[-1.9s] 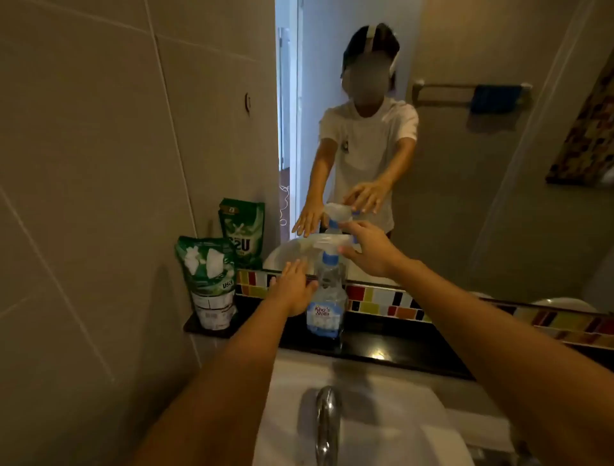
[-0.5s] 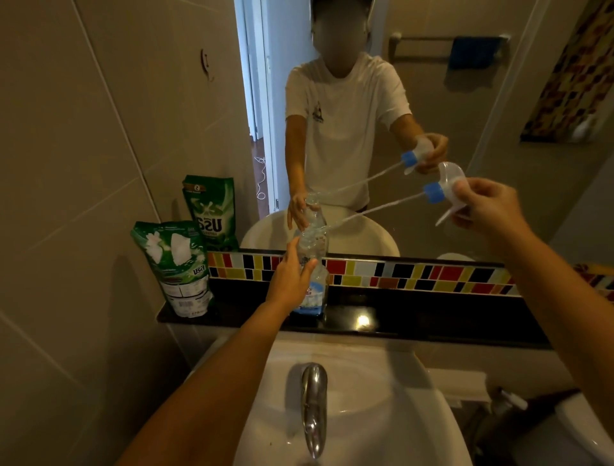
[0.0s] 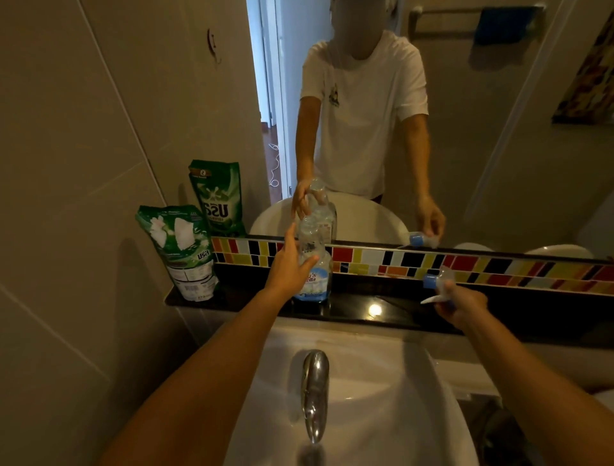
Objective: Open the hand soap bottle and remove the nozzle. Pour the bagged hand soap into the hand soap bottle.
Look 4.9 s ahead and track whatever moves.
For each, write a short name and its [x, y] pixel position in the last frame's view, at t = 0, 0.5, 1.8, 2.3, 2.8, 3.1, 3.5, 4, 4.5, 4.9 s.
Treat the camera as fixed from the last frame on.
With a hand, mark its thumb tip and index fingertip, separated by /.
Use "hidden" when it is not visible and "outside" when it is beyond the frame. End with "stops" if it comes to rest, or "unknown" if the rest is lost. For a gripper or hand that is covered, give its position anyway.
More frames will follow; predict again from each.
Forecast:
white and blue spray nozzle: [442, 284] [411, 296] [414, 298] [414, 298] [414, 298] hidden hidden hidden hidden hidden
green soap refill pouch: [182, 252] [182, 252] [192, 261] [281, 227] [352, 250] [347, 260] [356, 261] [367, 259] [372, 253] [375, 250]
left hand: [319, 253]/[298, 220] [314, 257]/[290, 223] [189, 267]/[158, 245] [294, 262]/[255, 222] [358, 278]/[319, 235] [362, 280]/[304, 236] [371, 277]/[319, 236] [389, 269]/[332, 240] [390, 259]/[333, 236] [389, 252]/[332, 233]
right hand: [437, 282]/[441, 290] [417, 266]/[422, 272] [205, 220]/[205, 231] [305, 169]/[293, 167] [382, 200]/[359, 178] [347, 210]/[347, 190] [351, 212]/[347, 196] [353, 212]/[346, 200] [350, 208]/[341, 197] [348, 206]/[338, 196]

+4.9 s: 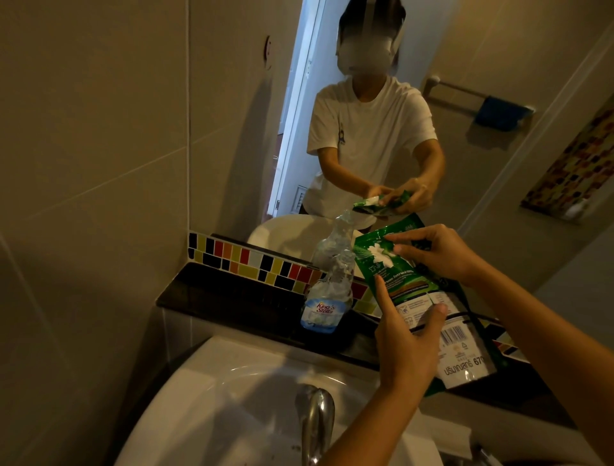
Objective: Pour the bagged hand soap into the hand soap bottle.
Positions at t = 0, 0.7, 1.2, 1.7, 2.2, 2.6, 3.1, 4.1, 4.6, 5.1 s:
green soap refill pouch: [421, 301] [428, 297] [431, 295] [435, 291] [439, 289] [440, 287] [444, 285] [448, 283] stops
left hand: [443, 308]/[379, 273] [448, 301]/[382, 268] [458, 295]/[385, 265] [459, 295]/[389, 263] [461, 295]/[392, 262] [461, 294]/[392, 261] [465, 290]/[394, 257] [469, 287]/[395, 256] [471, 287]/[397, 255] [474, 286]/[398, 254]
right hand: [397, 249]/[386, 236] [401, 244]/[390, 232] [404, 243]/[392, 231] [405, 239]/[393, 227] [407, 237]/[395, 225] [407, 237]/[395, 225] [409, 234]/[398, 222] stops

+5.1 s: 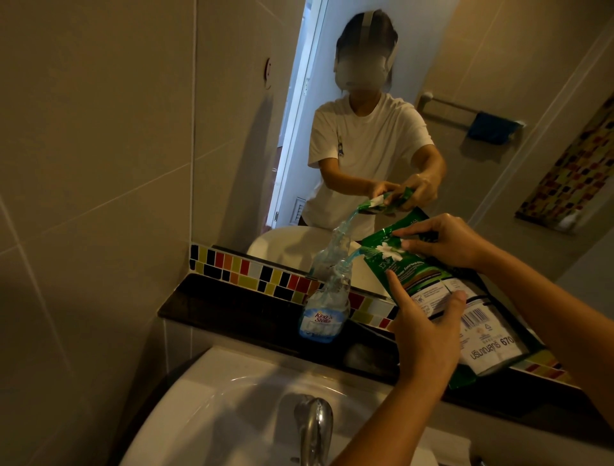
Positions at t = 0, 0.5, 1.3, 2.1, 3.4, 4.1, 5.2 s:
green soap refill pouch: [443, 291] [445, 290] [446, 290] [446, 286] [448, 283] [449, 281] [449, 278]
left hand: [464, 295]/[392, 265] [466, 294]/[392, 265] [468, 293]/[395, 263] [467, 287]/[394, 259] [470, 286]/[396, 259] [468, 284]/[396, 259] [466, 279]/[394, 258]

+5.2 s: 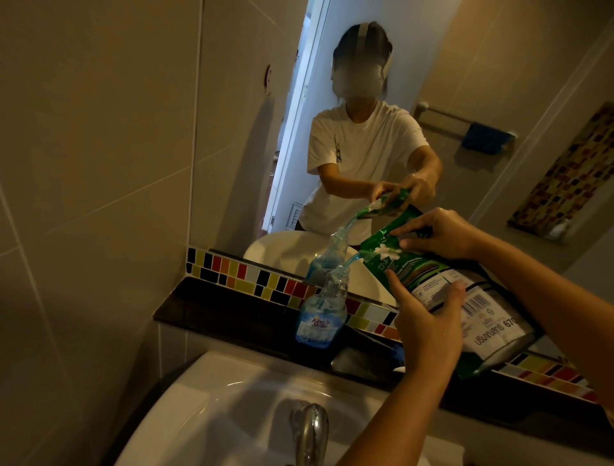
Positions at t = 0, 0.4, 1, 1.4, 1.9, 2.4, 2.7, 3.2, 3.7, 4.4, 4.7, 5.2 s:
green soap refill pouch: [445, 284] [447, 283] [446, 280] [447, 279] [444, 275] [442, 273] [440, 270] [439, 268] [440, 268] [434, 264] stops
left hand: [462, 285]/[392, 264] [461, 284]/[393, 263] [464, 280]/[390, 262] [464, 277]/[390, 262] [466, 276]/[390, 257] [454, 273]/[385, 259] [450, 268]/[381, 258] [449, 265]/[378, 255] unknown
right hand: [403, 242]/[392, 233] [403, 241]/[391, 232] [401, 239]/[390, 232] [401, 238]/[390, 231] [399, 233]/[387, 228] [396, 233]/[383, 229] [393, 232]/[381, 227] [390, 232]/[378, 228] [389, 231]/[377, 229] [384, 230]/[371, 227] stops

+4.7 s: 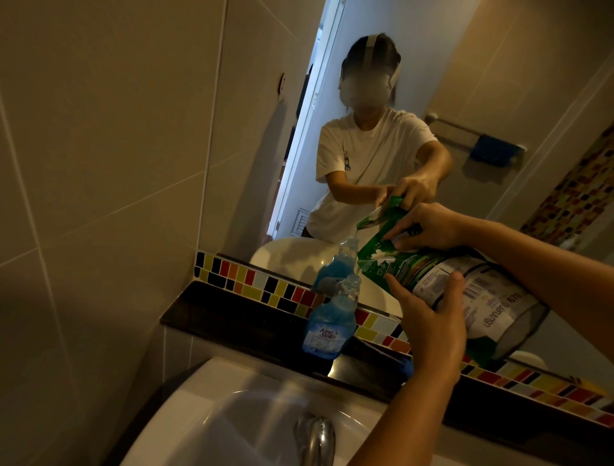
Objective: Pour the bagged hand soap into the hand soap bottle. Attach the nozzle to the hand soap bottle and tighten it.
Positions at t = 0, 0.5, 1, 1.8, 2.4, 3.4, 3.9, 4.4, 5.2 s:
white and blue spray nozzle: [408, 368] [408, 368] [408, 368] [408, 368] [408, 368] [408, 368] [408, 368] [408, 368] [417, 380]
green soap refill pouch: [451, 278] [450, 279] [448, 281] [427, 323] [385, 330] [217, 271] [212, 263] stops
right hand: [397, 242]/[383, 239] [397, 243]/[383, 241] [396, 245]/[383, 242] [403, 277]/[392, 263] [409, 294]/[411, 270] [241, 251]/[233, 246] [237, 259]/[253, 243] [364, 267]/[358, 258] [404, 377]/[409, 365]

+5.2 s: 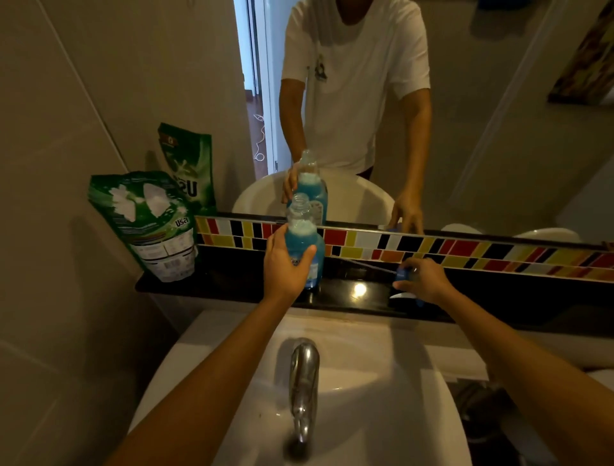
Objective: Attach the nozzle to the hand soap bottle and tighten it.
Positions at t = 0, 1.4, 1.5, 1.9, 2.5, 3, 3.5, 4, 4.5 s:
white and blue spray nozzle: [408, 285] [293, 153] [286, 168] [297, 174] [287, 180] [295, 179] [285, 171] [290, 173] [296, 177]
right hand: [394, 285]/[400, 271] [304, 185]/[257, 134] [299, 198]/[259, 143] [314, 155]/[310, 165] [296, 204]/[287, 189] [292, 202]/[299, 188] [277, 199]/[286, 161] [304, 207]/[290, 204] [290, 206]/[304, 180]

